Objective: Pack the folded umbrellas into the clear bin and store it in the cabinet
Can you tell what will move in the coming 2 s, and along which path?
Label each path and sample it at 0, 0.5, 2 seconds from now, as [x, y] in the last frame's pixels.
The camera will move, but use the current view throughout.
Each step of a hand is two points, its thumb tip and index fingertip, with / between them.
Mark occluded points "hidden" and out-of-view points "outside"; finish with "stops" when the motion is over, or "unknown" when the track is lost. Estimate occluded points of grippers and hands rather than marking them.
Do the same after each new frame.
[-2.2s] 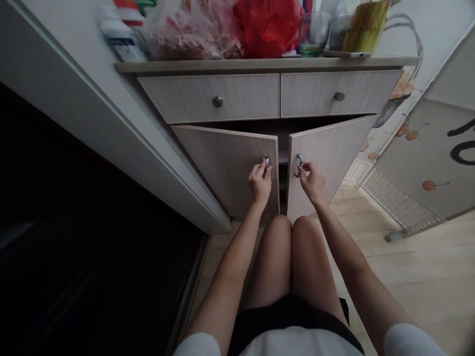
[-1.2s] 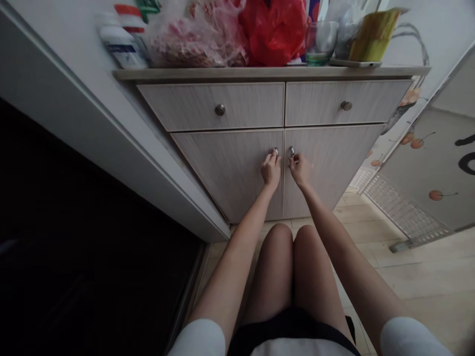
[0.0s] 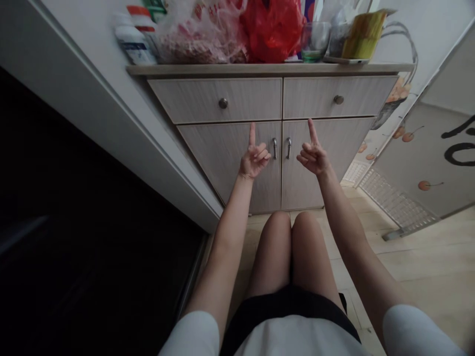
left cabinet door: [237, 164] [237, 164] [230, 179]
right cabinet door: [322, 161] [322, 161] [332, 168]
left hand: [257, 141]/[254, 125] [267, 158]/[266, 145] [251, 189]/[254, 190]
right hand: [304, 142]/[304, 125] [300, 157]/[299, 142] [316, 177]/[313, 183]

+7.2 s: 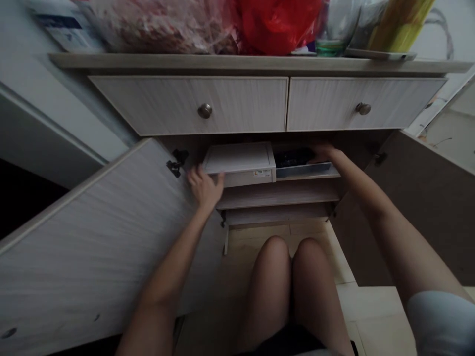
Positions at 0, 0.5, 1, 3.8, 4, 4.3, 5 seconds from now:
left cabinet door: [119, 262] [119, 262] [119, 262] [133, 247] [161, 244] [211, 205] [230, 187]
right cabinet door: [408, 218] [408, 218] [408, 218] hidden [388, 214] [359, 194] [337, 184]
white storage box: [239, 164] [237, 160] [237, 160] [237, 186] [237, 186] [237, 186] hidden
clear plastic bin: [304, 164] [298, 162] [296, 161] [309, 177] [309, 177] [309, 177] hidden
left hand: [223, 169]/[206, 163] [256, 168]/[251, 157] [278, 171]/[278, 170] outside/[38, 325] [80, 352]/[89, 316] [230, 244]/[230, 232] [281, 176]/[282, 179]
right hand: [307, 164]/[302, 147] [289, 159]/[291, 150] [291, 164]/[294, 156] unknown

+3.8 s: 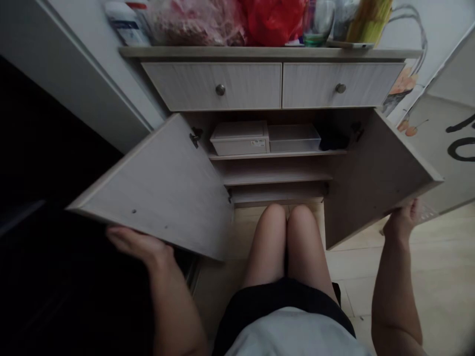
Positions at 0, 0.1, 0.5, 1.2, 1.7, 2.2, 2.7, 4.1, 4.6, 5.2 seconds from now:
left cabinet door: [168, 188] [186, 188] [221, 165] [234, 157] stops
right cabinet door: hidden [359, 175] [336, 158] [322, 156] stops
left hand: [113, 228]/[123, 213] [153, 222]/[149, 215] [236, 187]/[235, 183] [275, 147]/[277, 151] [276, 143]/[277, 147] [275, 143]/[277, 146] [260, 175]/[263, 191] [261, 147]/[268, 167] [275, 138]/[274, 143] [273, 147]/[275, 148]

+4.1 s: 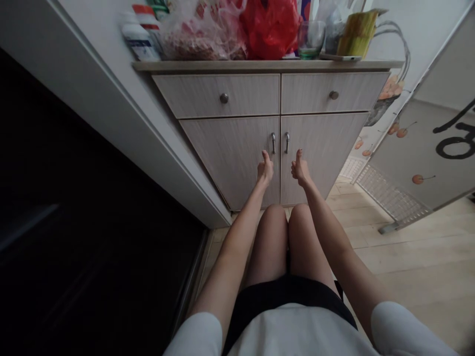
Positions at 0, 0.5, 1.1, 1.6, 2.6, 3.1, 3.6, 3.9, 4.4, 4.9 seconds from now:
left cabinet door: [237, 160] [237, 159] [236, 161] [238, 166] [213, 192] [186, 194] [158, 188] stops
right cabinet door: [319, 156] [319, 156] [318, 157] [322, 159] [354, 179] [382, 180] [390, 173] stops
left hand: [262, 150]/[269, 169] [274, 141]/[273, 146] [273, 150]/[275, 151] [267, 163]/[270, 165] [201, 209]/[201, 206] [151, 221]/[152, 219] [162, 214]/[157, 203] [262, 153]/[264, 154] [271, 145]/[274, 146] [272, 145]/[274, 148]

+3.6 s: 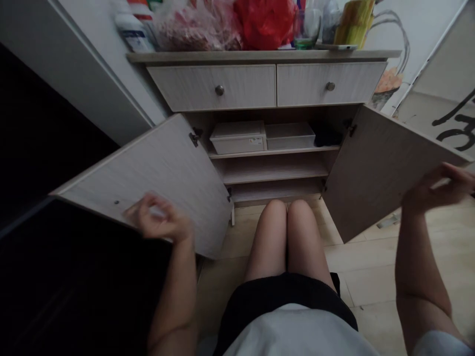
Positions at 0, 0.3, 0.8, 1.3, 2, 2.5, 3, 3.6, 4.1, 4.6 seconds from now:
clear plastic bin: [289, 136] [289, 136] [290, 135] [290, 136] [291, 147] [285, 185] [284, 193] stops
left hand: [156, 202]/[151, 191] [259, 146]/[260, 147] [268, 138]/[271, 140] [269, 139]/[271, 143] [263, 157]/[265, 160] [252, 204]/[257, 206] [255, 215]/[255, 209] [253, 198]/[252, 194] [248, 196]/[250, 195] [250, 196]/[252, 195]
right hand: [451, 170]/[434, 158] [330, 134]/[326, 135] [315, 137]/[314, 136] [314, 136]/[312, 137] [324, 155]/[323, 157] [323, 198]/[318, 200] [322, 206]/[318, 209] [317, 159]/[318, 158] [314, 141]/[317, 137] [312, 143]/[319, 134]

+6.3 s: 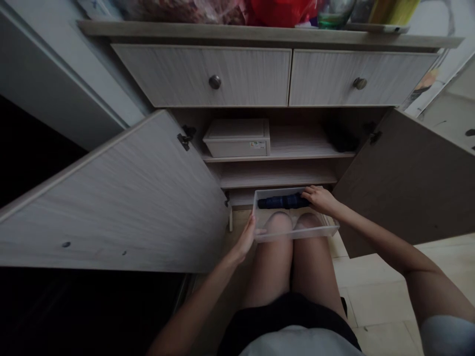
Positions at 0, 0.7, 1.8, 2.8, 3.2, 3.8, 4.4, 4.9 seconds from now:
navy plaid folded umbrella: [336, 136] [337, 134] [294, 205] [292, 212] [295, 210] [294, 204] [294, 210] [296, 210]
black plaid folded umbrella: [348, 139] [348, 139] [348, 139] [348, 139] [348, 139] [338, 127] [322, 139] [299, 220]
right hand: [311, 203]/[303, 201] [339, 146]/[340, 143] [315, 208]/[311, 201] [309, 216]/[310, 207] [343, 148]/[346, 142] [341, 144]/[346, 137] [333, 154]/[337, 147] [322, 219]/[316, 212]

